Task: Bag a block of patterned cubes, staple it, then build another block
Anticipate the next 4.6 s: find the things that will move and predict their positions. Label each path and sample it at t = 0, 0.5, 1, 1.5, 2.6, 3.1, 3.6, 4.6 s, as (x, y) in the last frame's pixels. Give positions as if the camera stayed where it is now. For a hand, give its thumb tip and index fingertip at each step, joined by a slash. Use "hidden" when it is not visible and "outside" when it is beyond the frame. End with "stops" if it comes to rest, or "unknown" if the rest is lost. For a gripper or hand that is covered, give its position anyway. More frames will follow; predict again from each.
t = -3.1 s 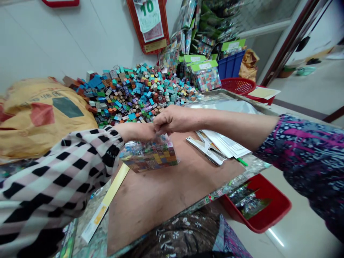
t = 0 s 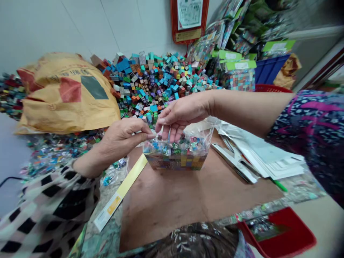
left hand: (152, 134)/(151, 139) (155, 135)/(155, 140) (155, 135)/(155, 140) (156, 133)/(153, 139) (165, 130)/(165, 135) (169, 129)/(166, 135) (166, 130)/(167, 136) (169, 128)/(167, 134)
right hand: (160, 133)/(157, 138) (167, 142)/(165, 148) (163, 146)/(162, 153) (166, 145)/(153, 149) (171, 129)/(168, 131) unknown

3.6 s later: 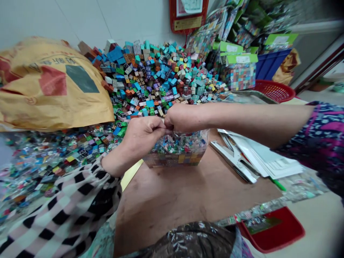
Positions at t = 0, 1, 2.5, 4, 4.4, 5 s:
clear bag of patterned cubes: (176, 148) (178, 146) (177, 147) (184, 151) (175, 153) (172, 154)
long silver stapler: (235, 159) (235, 159) (235, 159) hidden hidden (195, 107)
right hand: (173, 132)/(172, 136) (174, 113)/(187, 112) (177, 134)/(174, 131) unknown

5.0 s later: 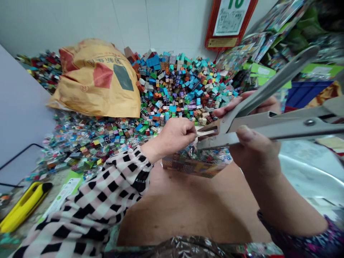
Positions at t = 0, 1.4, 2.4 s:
long silver stapler: (263, 122) (220, 106) (208, 100)
left hand: (191, 133)/(193, 138) (187, 128)/(195, 127) (210, 125)/(212, 98)
right hand: (232, 131)/(257, 101) (192, 109)/(201, 97) (179, 104)/(190, 87)

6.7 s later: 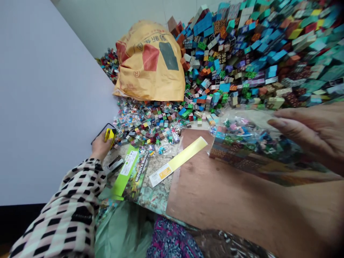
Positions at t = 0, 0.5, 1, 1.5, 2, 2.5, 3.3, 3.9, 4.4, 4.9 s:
clear bag of patterned cubes: hidden hidden hidden (274, 139) (333, 140) outside outside stops
long silver stapler: (114, 165) (114, 163) (123, 151) hidden hidden hidden (117, 162) stops
yellow label backing strip: (178, 161) (178, 161) (178, 161) (178, 161) (178, 161) (178, 161) (178, 161) (182, 155) (185, 150) (200, 163)
yellow and black stapler: (109, 136) (107, 146) stops
left hand: (113, 138)/(107, 133) (115, 168)/(111, 160) (126, 154)/(124, 147) (247, 132)/(229, 101) (315, 114)/(287, 98) (308, 131)/(281, 116) (184, 150)/(182, 144) (176, 163)/(171, 157) (178, 161)/(178, 163) (195, 166)/(200, 165)

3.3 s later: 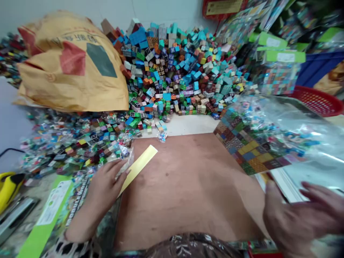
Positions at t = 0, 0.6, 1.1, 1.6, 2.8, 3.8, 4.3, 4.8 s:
yellow label backing strip: (134, 169) (132, 173) (135, 167) (149, 178) (157, 170) (64, 231) (85, 232) (99, 232)
left hand: (129, 169)/(129, 161) (125, 185)/(120, 179) (125, 182)/(127, 184) (141, 185)/(148, 180) (132, 178)/(130, 177) (29, 215)/(9, 218) unknown
right hand: (249, 186)/(290, 186) (148, 159)/(155, 148) unknown

